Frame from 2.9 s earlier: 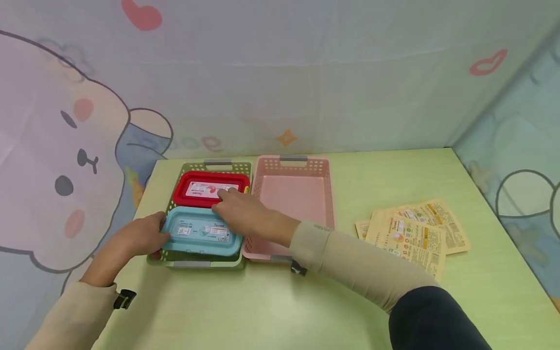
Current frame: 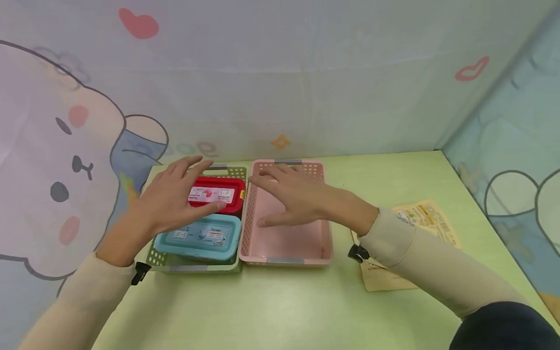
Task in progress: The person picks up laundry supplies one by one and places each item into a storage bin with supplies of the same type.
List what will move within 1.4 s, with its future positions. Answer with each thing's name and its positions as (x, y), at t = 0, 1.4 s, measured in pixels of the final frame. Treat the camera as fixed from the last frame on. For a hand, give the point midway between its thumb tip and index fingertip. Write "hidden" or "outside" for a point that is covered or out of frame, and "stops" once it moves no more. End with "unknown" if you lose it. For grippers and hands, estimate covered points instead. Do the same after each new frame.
left hand: (220, 183) (265, 165)
right hand: (253, 199) (298, 175)

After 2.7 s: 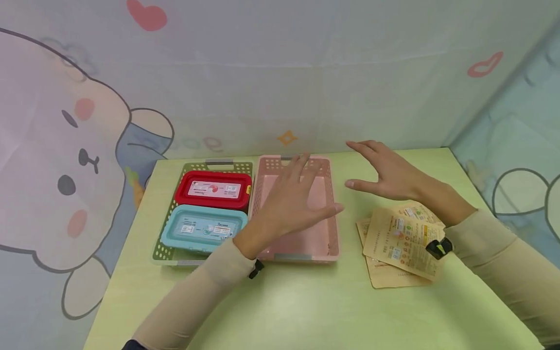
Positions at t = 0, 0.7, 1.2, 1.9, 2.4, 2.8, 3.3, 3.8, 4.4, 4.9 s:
yellow laundry supply pouch: (403, 244) (403, 244) (403, 244) (403, 244) (406, 244) (405, 243) (405, 235) (406, 225) (406, 216) (402, 202)
left hand: (326, 182) (365, 207) (384, 225) (380, 239) (376, 244) (373, 241) (370, 234) (365, 223) (371, 214) (368, 198)
right hand: (342, 164) (352, 164) (357, 180) (364, 201) (373, 211) (376, 209) (381, 203) (385, 195) (391, 188) (396, 178)

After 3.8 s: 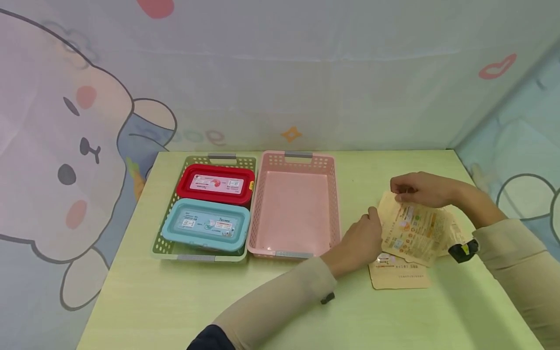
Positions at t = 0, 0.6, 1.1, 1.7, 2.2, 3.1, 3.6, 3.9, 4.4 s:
yellow laundry supply pouch: (411, 227) (413, 218) (408, 204) (407, 184) (398, 169) (367, 133) (350, 119) (345, 114) (333, 114)
left hand: (368, 224) (375, 214) (373, 199) (365, 186) (355, 174) (332, 148) (312, 129) (305, 124) (293, 115)
right hand: (389, 196) (396, 189) (402, 179) (409, 162) (408, 144) (396, 133) (376, 130) (369, 127) (354, 126)

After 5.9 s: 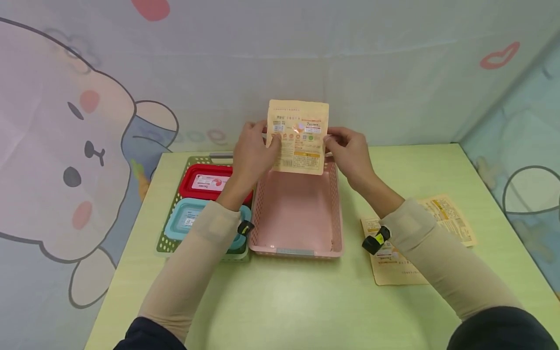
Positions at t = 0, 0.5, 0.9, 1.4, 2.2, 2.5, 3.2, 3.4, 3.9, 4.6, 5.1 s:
yellow laundry supply pouch: (297, 137) (297, 156) (296, 167) (293, 179) (288, 189) (289, 189) (289, 192) (289, 193) (289, 194) stops
left hand: (274, 134) (279, 150) (282, 160) (283, 174) (288, 192) (289, 195) (290, 197) (290, 199) (291, 195) (290, 188) (294, 178)
right hand: (320, 137) (314, 155) (309, 168) (309, 182) (303, 192) (303, 192) (303, 193) (303, 194) (300, 193) (296, 190) (303, 183)

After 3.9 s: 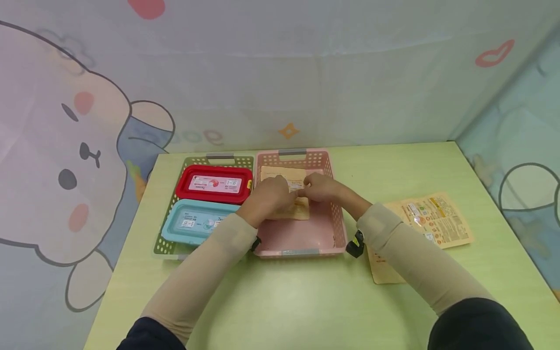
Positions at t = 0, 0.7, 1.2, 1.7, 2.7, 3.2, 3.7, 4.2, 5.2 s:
left hand: (288, 195) (287, 188) (291, 177) (297, 173) (305, 171) (320, 178) (334, 184) (342, 189) (369, 201)
right hand: (297, 193) (294, 190) (300, 183) (310, 173) (331, 177) unknown

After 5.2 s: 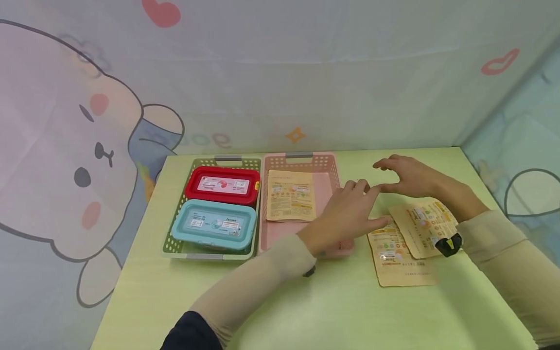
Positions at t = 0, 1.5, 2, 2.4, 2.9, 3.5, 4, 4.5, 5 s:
yellow laundry supply pouch: (429, 228) (429, 228) (430, 224) (425, 226) (426, 226) (416, 218) (412, 216) (402, 211) (396, 198)
left hand: (375, 204) (400, 236) (401, 234) (403, 235) (396, 229) (392, 229) (392, 222) (389, 217) (385, 203)
right hand: (367, 178) (383, 202) (388, 205) (388, 205) (391, 207) (389, 198) (387, 191) (388, 189) (394, 181)

